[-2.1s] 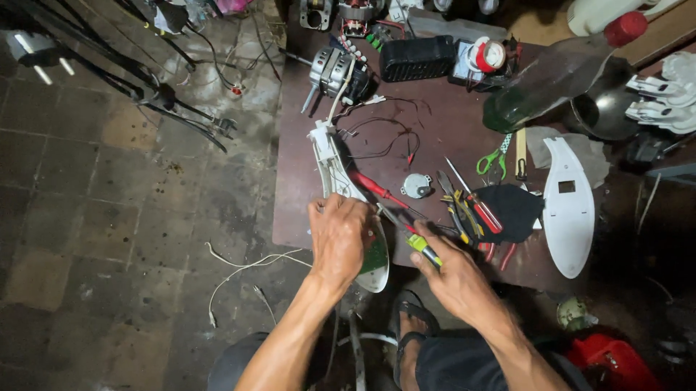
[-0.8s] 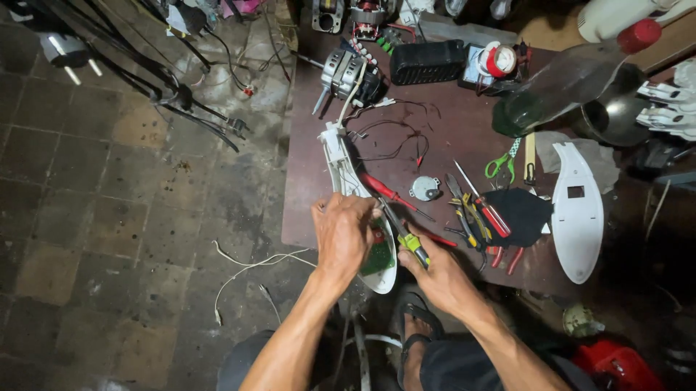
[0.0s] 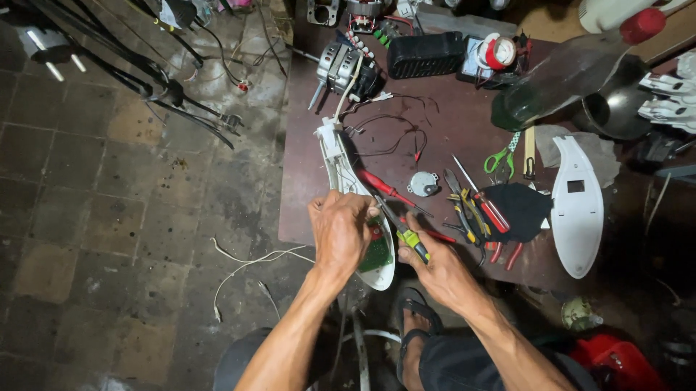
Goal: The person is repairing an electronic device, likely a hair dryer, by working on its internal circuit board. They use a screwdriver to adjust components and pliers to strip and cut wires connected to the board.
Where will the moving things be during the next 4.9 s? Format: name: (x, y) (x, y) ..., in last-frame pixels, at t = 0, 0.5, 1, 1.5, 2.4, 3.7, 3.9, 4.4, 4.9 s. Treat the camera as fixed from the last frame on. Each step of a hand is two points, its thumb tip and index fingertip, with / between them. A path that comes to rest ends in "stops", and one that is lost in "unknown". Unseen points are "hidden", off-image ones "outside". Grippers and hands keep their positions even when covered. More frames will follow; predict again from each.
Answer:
green-handled long-nose pliers: (408, 236) (404, 236) (401, 235) (406, 232) (400, 240) stops
right hand: (402, 254)/(404, 222) (396, 244)/(399, 238) (394, 247)/(395, 237) (398, 243)/(400, 208) (395, 264)/(394, 252) (399, 268)/(396, 244) (398, 269)/(395, 247) (395, 269)/(391, 247) (397, 263)/(394, 222)

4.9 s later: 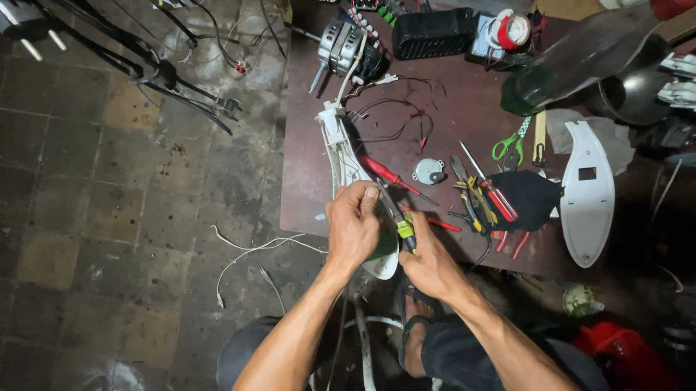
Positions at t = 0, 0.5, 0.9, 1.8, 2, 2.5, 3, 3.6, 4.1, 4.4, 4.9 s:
green-handled long-nose pliers: (403, 227) (406, 226) (406, 226) (410, 222) (411, 222) (411, 227) (424, 223) (419, 221) stops
white power cord with stripped wire ends: (376, 189) (377, 189) (377, 189) (377, 186) (379, 186) (382, 188) (389, 183) stops
left hand: (372, 188)/(381, 200) (370, 188)/(382, 202) (369, 188)/(380, 202) (375, 188)/(384, 197) (377, 187)/(385, 197) (388, 191)/(383, 212) (389, 188)/(391, 183) (388, 183)/(397, 184) (387, 184)/(396, 187) (385, 187)/(395, 192) (387, 186)/(395, 182)
right hand: (402, 254)/(398, 212) (404, 254)/(399, 212) (404, 250)/(401, 221) (414, 256)/(405, 222) (413, 262)/(402, 230) (409, 264)/(399, 240) (425, 261)/(412, 239) (424, 252)/(421, 199) (417, 246)/(411, 206) (416, 248)/(409, 222) (415, 250)/(408, 216)

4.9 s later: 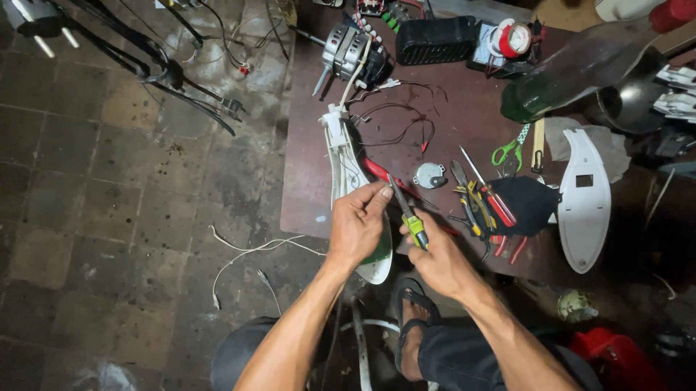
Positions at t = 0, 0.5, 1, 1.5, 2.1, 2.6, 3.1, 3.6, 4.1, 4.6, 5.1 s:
left hand: (389, 188)/(397, 184) (391, 194)/(396, 191) (389, 194)/(394, 191) (389, 193)/(392, 190) (390, 198)/(393, 195) (389, 198)/(389, 195) (389, 201)/(389, 197) (391, 193)/(394, 187) (380, 190)/(385, 191) (384, 197)/(381, 200) (382, 197)/(379, 201)
right hand: (414, 253)/(408, 219) (414, 257)/(406, 224) (411, 248)/(403, 231) (415, 261)/(403, 230) (414, 253)/(406, 240) (418, 264)/(405, 243) (418, 264)/(403, 244) (422, 254)/(410, 239) (417, 257)/(404, 220) (418, 256)/(408, 217) (413, 251)/(405, 239)

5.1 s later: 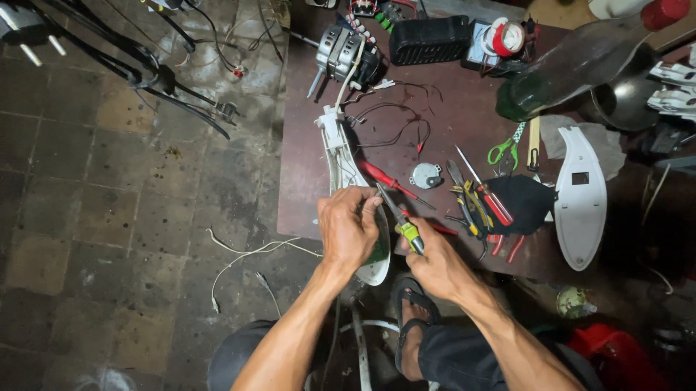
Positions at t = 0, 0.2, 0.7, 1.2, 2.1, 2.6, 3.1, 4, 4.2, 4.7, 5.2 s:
green-handled long-nose pliers: (407, 229) (406, 230) (438, 211) (460, 193) (451, 197) stops
red-handled cutting pliers: (506, 245) (506, 245) (506, 245) (506, 245) (503, 239) (545, 245) (546, 230) (409, 225) (410, 226) (411, 227) (414, 221)
white power cord with stripped wire ends: (377, 194) (377, 194) (369, 180) (373, 181) (381, 186) (381, 190) (381, 192) (386, 198) (388, 198) (390, 195) (371, 184)
left hand: (379, 199)/(376, 203) (379, 199)/(377, 201) (370, 188)/(375, 185) (372, 188)/(377, 184) (382, 198)/(383, 190) (379, 198)/(381, 192) (379, 194)/(383, 195) (383, 197)/(381, 211) (384, 197)/(384, 211) (390, 201)/(388, 202) (380, 192)/(375, 182)
right hand: (411, 253)/(403, 241) (408, 251)/(403, 241) (435, 234)/(433, 212) (450, 212)/(476, 186) (504, 252)/(542, 229) (548, 268)/(557, 264) (518, 256)/(515, 231) (410, 246)/(413, 224) (404, 245)/(405, 254) (402, 239)/(400, 262) (409, 234)/(403, 255)

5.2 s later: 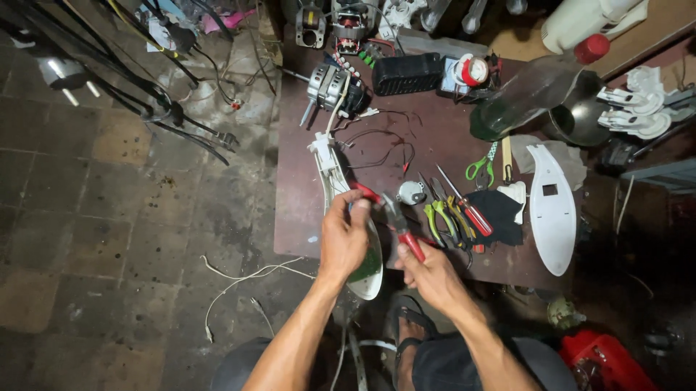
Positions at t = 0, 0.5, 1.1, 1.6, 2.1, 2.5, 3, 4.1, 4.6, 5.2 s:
red-handled cutting pliers: (403, 232) (430, 222) (474, 192) (480, 200) stops
white power cord with stripped wire ends: (362, 199) (363, 199) (372, 203) (351, 196) (335, 220) (370, 230) (372, 214) (370, 219) (371, 220) (371, 234)
left hand: (371, 205)/(366, 197) (365, 202)/(367, 201) (375, 204)/(372, 199) (356, 201)/(361, 196) (333, 213)/(334, 214) (372, 219)/(367, 223) (372, 222)/(370, 218) (366, 222)/(370, 219) (369, 225)/(369, 224) (359, 240)/(356, 241)
right hand: (399, 244)/(394, 264) (427, 237)/(435, 227) (464, 202)/(484, 194) (398, 203)/(395, 197) (416, 212)/(419, 199) (367, 244)/(369, 233) (371, 230)/(368, 225) (378, 215)/(374, 217) (381, 218)/(376, 218) (379, 238)/(381, 244)

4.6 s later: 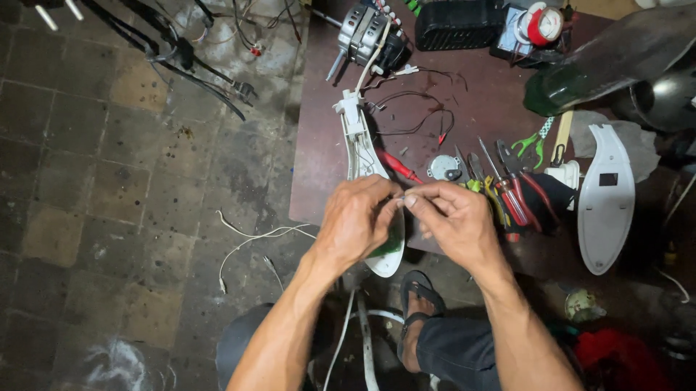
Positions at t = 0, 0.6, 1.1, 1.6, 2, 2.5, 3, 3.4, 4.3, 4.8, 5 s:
white power cord with stripped wire ends: (401, 199) (399, 214) (393, 212) (391, 224) (389, 234) (387, 229) (387, 227) (384, 223) (385, 219) (402, 235) (404, 238)
left hand: (399, 204)/(398, 203) (384, 219)/(382, 221) (377, 218)/(383, 216) (362, 240)/(382, 227) (377, 238)/(383, 244) (388, 239)/(391, 246) (383, 234)/(384, 240) (378, 227)/(378, 239) (380, 223)/(377, 235) (397, 241)/(398, 248) (395, 244)/(396, 250)
right hand: (413, 198)/(407, 197) (408, 219)/(409, 226) (402, 213)/(399, 223) (396, 231)/(403, 237) (397, 237)/(412, 246) (399, 237)/(389, 231) (395, 234)/(394, 235) (391, 230)/(399, 240) (391, 230)/(397, 233) (408, 235)/(405, 250) (406, 245)/(407, 256)

